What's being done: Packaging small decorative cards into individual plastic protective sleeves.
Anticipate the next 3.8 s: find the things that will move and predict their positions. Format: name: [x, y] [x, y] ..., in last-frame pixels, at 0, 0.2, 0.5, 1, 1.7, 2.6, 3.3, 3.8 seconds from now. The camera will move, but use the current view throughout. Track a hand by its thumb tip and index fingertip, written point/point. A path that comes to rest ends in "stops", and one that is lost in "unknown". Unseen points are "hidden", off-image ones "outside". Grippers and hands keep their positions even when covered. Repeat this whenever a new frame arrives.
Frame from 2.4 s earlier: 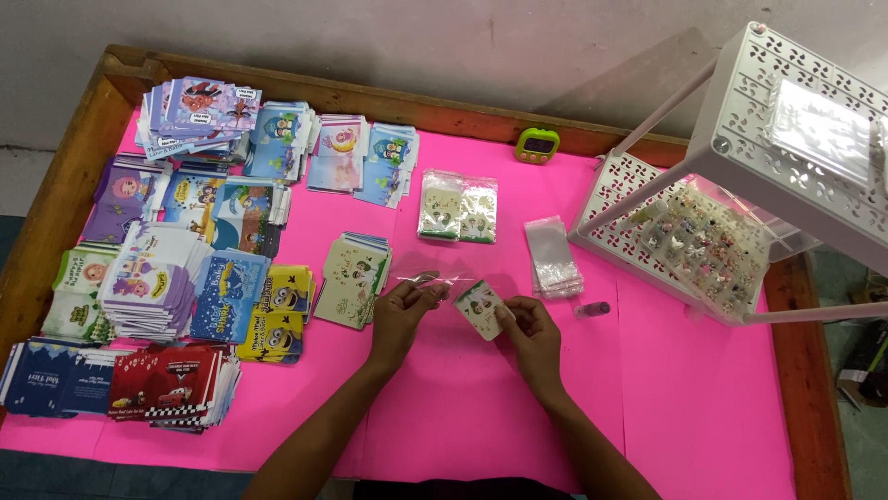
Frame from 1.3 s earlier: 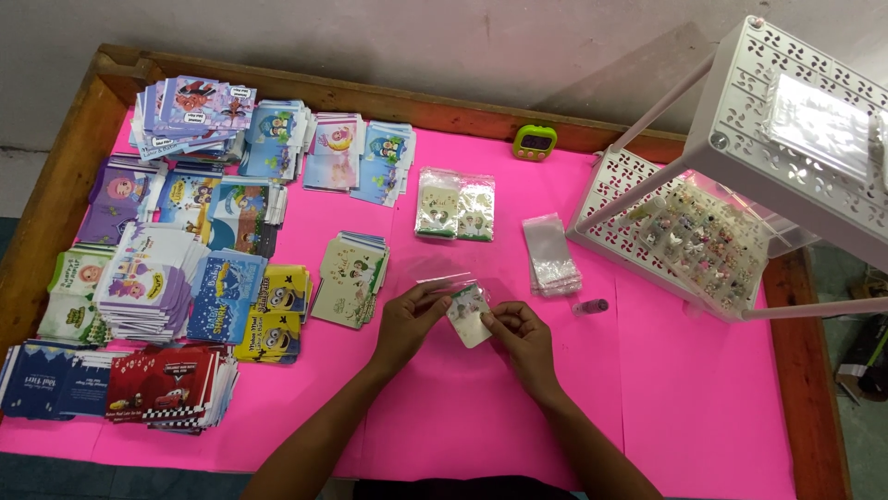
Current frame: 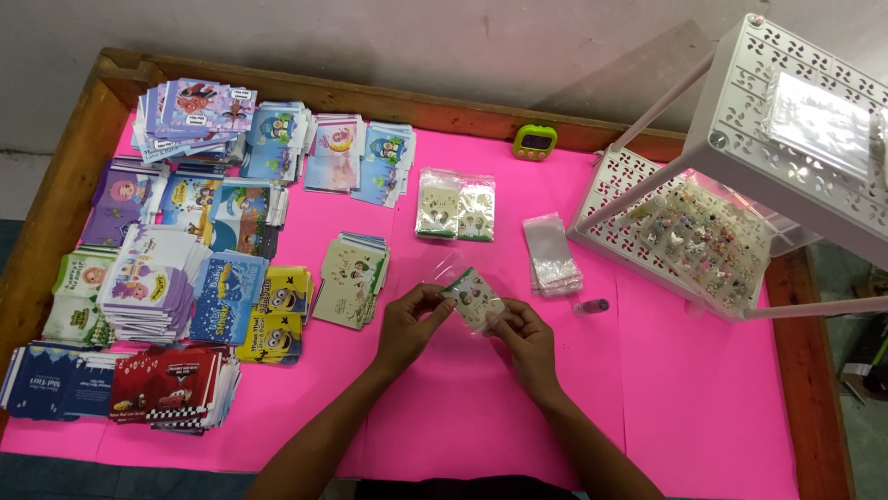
clear plastic sleeve: [463, 289] [466, 289] [473, 297] [482, 307] [489, 306] stops

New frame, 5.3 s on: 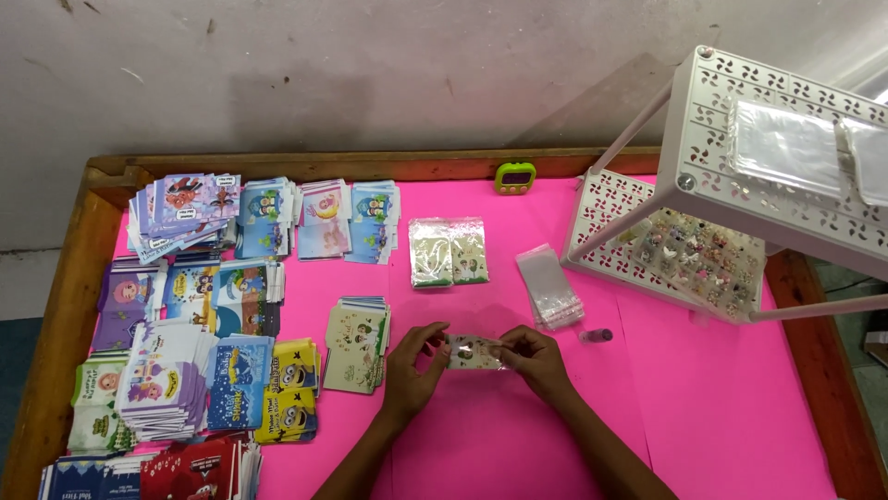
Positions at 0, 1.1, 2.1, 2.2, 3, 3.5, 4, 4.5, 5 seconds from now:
clear plastic sleeve: [479, 353] [474, 334] stops
left hand: [449, 348]/[448, 325] [457, 352]/[455, 345] stops

